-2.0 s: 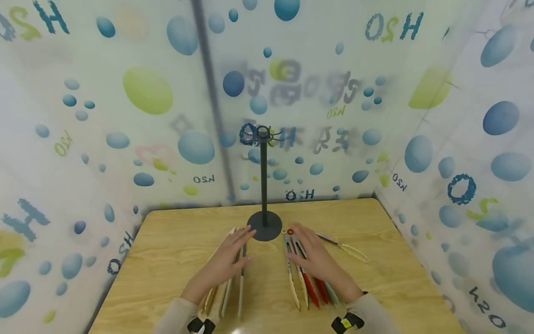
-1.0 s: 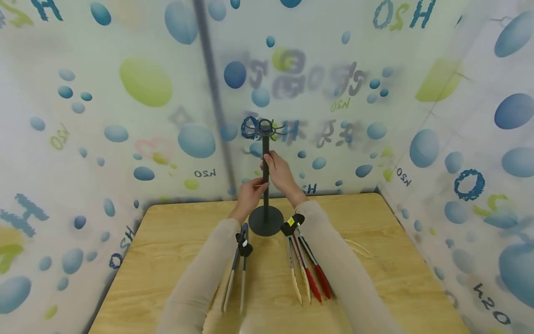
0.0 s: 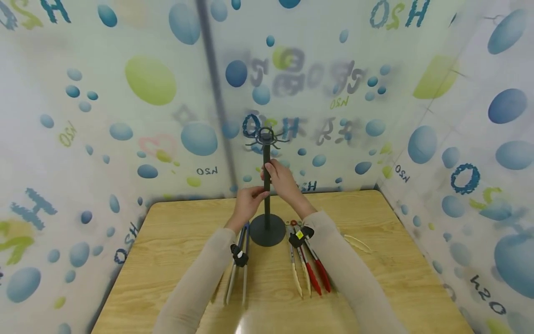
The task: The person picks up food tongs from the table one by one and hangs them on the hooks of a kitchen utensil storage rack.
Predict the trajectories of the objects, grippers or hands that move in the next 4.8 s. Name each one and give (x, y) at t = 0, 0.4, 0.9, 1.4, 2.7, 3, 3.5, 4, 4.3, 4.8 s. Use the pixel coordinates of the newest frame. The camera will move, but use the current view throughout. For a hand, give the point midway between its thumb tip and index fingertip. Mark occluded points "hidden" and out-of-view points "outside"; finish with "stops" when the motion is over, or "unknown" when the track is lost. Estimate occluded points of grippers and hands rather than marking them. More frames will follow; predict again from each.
pale pink tongs: (213, 277) (213, 277) (213, 277) (213, 277) (213, 277) (213, 277) (213, 277) (210, 268) (209, 268) (207, 264)
left hand: (265, 190) (266, 195) (254, 200) (223, 224) (214, 243) (213, 245) (212, 247) (212, 247) (212, 245) (209, 240)
right hand: (260, 166) (261, 172) (272, 167) (264, 138) (259, 155) (259, 155) (257, 155) (258, 155) (255, 147) (256, 146)

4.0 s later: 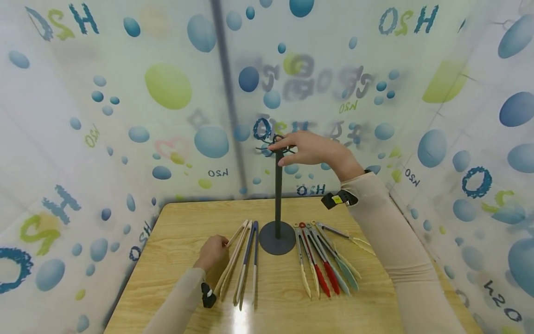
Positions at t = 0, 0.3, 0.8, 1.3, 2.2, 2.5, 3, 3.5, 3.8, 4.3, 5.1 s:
pale pink tongs: (231, 253) (232, 253) (230, 248) (230, 233) (240, 208) (246, 205) (247, 196) (245, 191) (247, 189) (250, 187) (254, 186)
left hand: (223, 246) (222, 245) (220, 239) (220, 225) (225, 200) (226, 195) (227, 188) (229, 182) (231, 180) (233, 180) (235, 180)

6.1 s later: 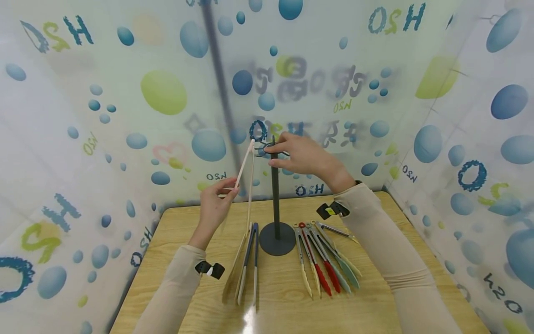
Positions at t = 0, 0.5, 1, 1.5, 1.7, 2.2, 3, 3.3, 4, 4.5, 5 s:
pale pink tongs: (243, 186) (244, 186) (248, 186) (251, 186) (253, 186) (257, 185) (259, 182) (259, 182) (261, 180) stops
left hand: (234, 183) (236, 184) (239, 185) (242, 185) (244, 185) (246, 186) (249, 186) (249, 188) (249, 191) (249, 191) (243, 200)

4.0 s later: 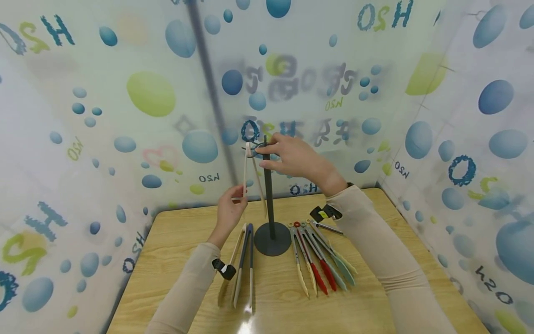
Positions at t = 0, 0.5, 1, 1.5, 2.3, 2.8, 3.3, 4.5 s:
left hand: (241, 192) (241, 192) (236, 202) (235, 212) (232, 222) (230, 241) (230, 248) (229, 251)

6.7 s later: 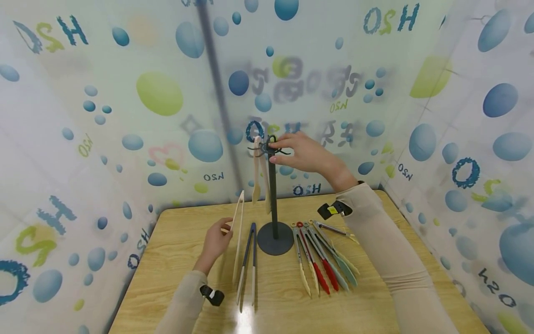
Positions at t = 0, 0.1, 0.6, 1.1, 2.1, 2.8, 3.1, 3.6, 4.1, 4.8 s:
cream white tongs: (234, 234) (234, 230) (234, 218) (235, 209) (237, 195) (241, 183) (243, 183) (244, 181) (245, 182) (249, 182)
left hand: (229, 225) (228, 222) (227, 213) (227, 207) (229, 197) (233, 183) (235, 182) (235, 180) (237, 180) (240, 182)

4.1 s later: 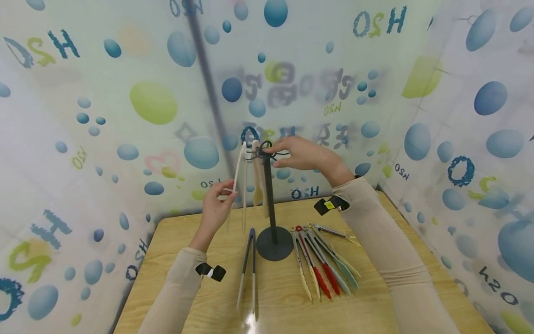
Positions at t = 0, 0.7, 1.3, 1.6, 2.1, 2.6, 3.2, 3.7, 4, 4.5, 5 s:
cream white tongs: (239, 187) (244, 187) (246, 188) (248, 188) (251, 186) (253, 186) (254, 186) (256, 182) stops
left hand: (232, 186) (235, 188) (238, 188) (240, 188) (244, 188) (244, 186) (245, 189) (244, 194) (243, 206) (244, 245) (244, 260)

